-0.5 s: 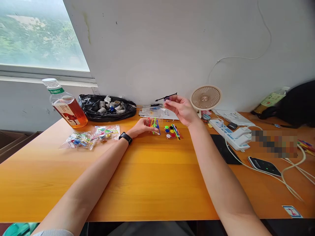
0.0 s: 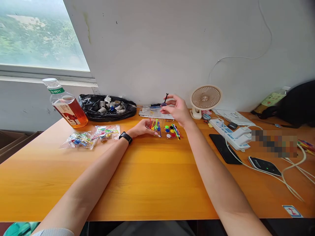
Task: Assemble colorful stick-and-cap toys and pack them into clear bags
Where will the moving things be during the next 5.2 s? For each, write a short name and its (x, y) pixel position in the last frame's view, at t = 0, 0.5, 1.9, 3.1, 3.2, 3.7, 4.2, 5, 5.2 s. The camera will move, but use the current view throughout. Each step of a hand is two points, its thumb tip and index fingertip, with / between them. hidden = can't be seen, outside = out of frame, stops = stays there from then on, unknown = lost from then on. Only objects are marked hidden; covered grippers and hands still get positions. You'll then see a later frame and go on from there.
clear plastic bag of toys: (155, 128) (155, 129) (156, 129) (155, 134) (155, 141) (155, 169) (154, 165) stops
black stick-and-cap toy: (164, 105) (158, 116) (157, 125) hidden hidden (154, 160) stops
yellow stick-and-cap toy: (153, 127) (153, 128) (154, 128) (153, 137) (152, 145) (151, 169) (150, 167) stops
left hand: (159, 135)/(160, 126) (159, 135)/(160, 128) (159, 135)/(158, 128) (156, 128)/(155, 135) (156, 135)/(157, 140) (153, 147)/(154, 145) (149, 143)/(150, 141) (150, 144)/(149, 140) (150, 144)/(149, 143)
right hand: (160, 106)/(165, 101) (156, 115)/(159, 111) (158, 118)/(158, 118) (161, 126)/(159, 113) (162, 131)/(162, 119) (159, 145)/(159, 143) (164, 143)/(160, 142) (159, 145)/(158, 144) (160, 144)/(159, 143)

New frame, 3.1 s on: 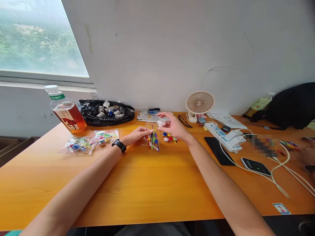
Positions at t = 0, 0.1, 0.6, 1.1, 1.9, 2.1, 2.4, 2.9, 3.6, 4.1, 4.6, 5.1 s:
clear plastic bag of toys: (153, 138) (153, 145) (153, 173) (152, 169) (152, 169) (153, 169) (155, 167) (152, 171) (153, 170) (154, 168) stops
yellow stick-and-cap toy: (151, 142) (150, 149) (149, 173) (148, 170) (148, 170) (149, 169) (151, 168) (147, 170) (149, 170) stops
left hand: (154, 133)/(153, 139) (154, 139)/(155, 144) (152, 151)/(152, 149) (147, 147)/(148, 145) (148, 148)/(147, 144) (148, 148)/(147, 147) (146, 148)/(145, 148) (149, 151)/(150, 145) (149, 150)/(149, 148) (149, 149)/(148, 149) (150, 150)/(149, 150) (149, 151)/(148, 153)
right hand: (158, 130)/(157, 118) (160, 135)/(160, 124) (157, 149)/(157, 147) (161, 147)/(158, 146) (157, 149)/(156, 148) (158, 148)/(157, 147) (161, 147)/(158, 144) (158, 150)/(157, 148) (157, 151)/(154, 148) (159, 148)/(155, 147) (158, 150)/(155, 147) (157, 151)/(154, 149)

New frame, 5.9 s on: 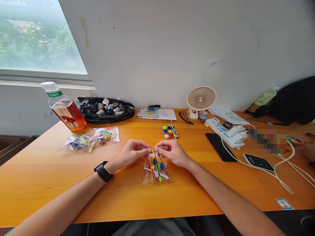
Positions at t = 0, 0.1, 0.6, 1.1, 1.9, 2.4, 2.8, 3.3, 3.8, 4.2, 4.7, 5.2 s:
clear plastic bag of toys: (156, 168) (155, 168) (150, 171) (136, 135) (120, 130) stops
yellow stick-and-cap toy: (153, 167) (152, 167) (146, 169) hidden hidden hidden hidden hidden hidden hidden hidden hidden
green stick: hidden hidden hidden hidden hidden (172, 128) (172, 129) (172, 128) (173, 126) (170, 129) (163, 142) (157, 148)
green cap: (164, 127) (164, 127) (164, 127) (164, 127) (164, 127) (164, 127) (164, 127) (164, 127) (164, 127) (164, 128) (158, 149) (152, 155)
left hand: (153, 150)/(152, 152) (152, 149)/(151, 151) (153, 150)/(153, 154) (133, 131)/(133, 132) (127, 135)/(131, 136) (145, 149)/(150, 141) (145, 149)/(150, 142) (145, 149)/(150, 141) (145, 149)/(150, 142) (145, 149)/(150, 141) (145, 149)/(149, 139) (151, 161)/(154, 152)
right hand: (154, 150)/(154, 151) (155, 149)/(156, 151) (154, 150)/(154, 154) (166, 134)/(165, 136) (174, 136)/(175, 136) (174, 135)/(172, 135) (174, 135)/(174, 137) (177, 133)/(177, 135) (179, 128)/(175, 127) (176, 130)/(172, 131) (170, 136)/(167, 139) (164, 141)/(161, 144)

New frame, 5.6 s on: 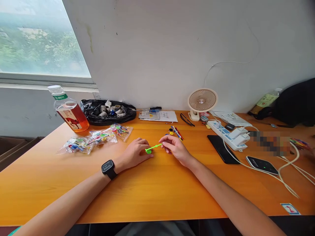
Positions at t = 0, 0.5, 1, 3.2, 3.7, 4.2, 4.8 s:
green stick: (154, 147) (151, 153) (155, 153) stops
green cap: (149, 152) (152, 154) (156, 156) stops
left hand: (154, 156)/(153, 152) (154, 158)/(156, 150) (155, 159)/(159, 158) unknown
right hand: (161, 143)/(160, 143) (158, 151)/(159, 150) (157, 154)/(160, 153) (180, 134)/(178, 132) (180, 134)/(177, 133) (181, 134)/(178, 133) (184, 131)/(180, 131)

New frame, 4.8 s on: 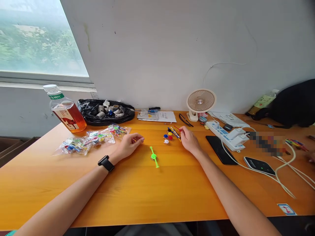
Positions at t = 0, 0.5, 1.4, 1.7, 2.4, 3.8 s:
green stick: (154, 157) (154, 157) (154, 156) (154, 156) (146, 139) (145, 138)
green cap: (154, 157) (154, 157) (154, 156) (153, 156) (146, 140) (145, 139)
red stick: hidden hidden (173, 134) (173, 134) (170, 152) (153, 153)
red cap: (170, 138) (170, 138) (170, 138) (171, 138) (165, 154) (153, 154)
left hand: (145, 139)/(143, 142) (146, 139)/(142, 145) (154, 155)/(155, 148) (155, 159)/(158, 148) (146, 145)/(146, 144) (154, 156)/(153, 157)
right hand: (182, 131)/(178, 131) (182, 127)/(178, 128) (176, 137)/(174, 138) (176, 137)/(175, 139) (169, 152)/(174, 153) (154, 154)/(155, 153)

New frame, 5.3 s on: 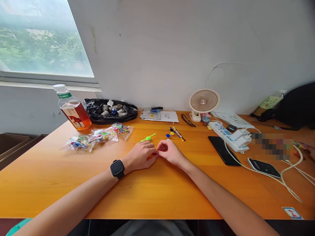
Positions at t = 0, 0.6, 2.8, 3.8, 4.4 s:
left hand: (158, 156)/(156, 157) (149, 138)/(150, 139) (150, 140)/(151, 140) (160, 161)/(162, 147) (160, 162)/(162, 148)
right hand: (156, 153)/(158, 151) (170, 132)/(172, 145) (170, 166)/(163, 155) (182, 137)/(182, 138) (185, 131)/(185, 134)

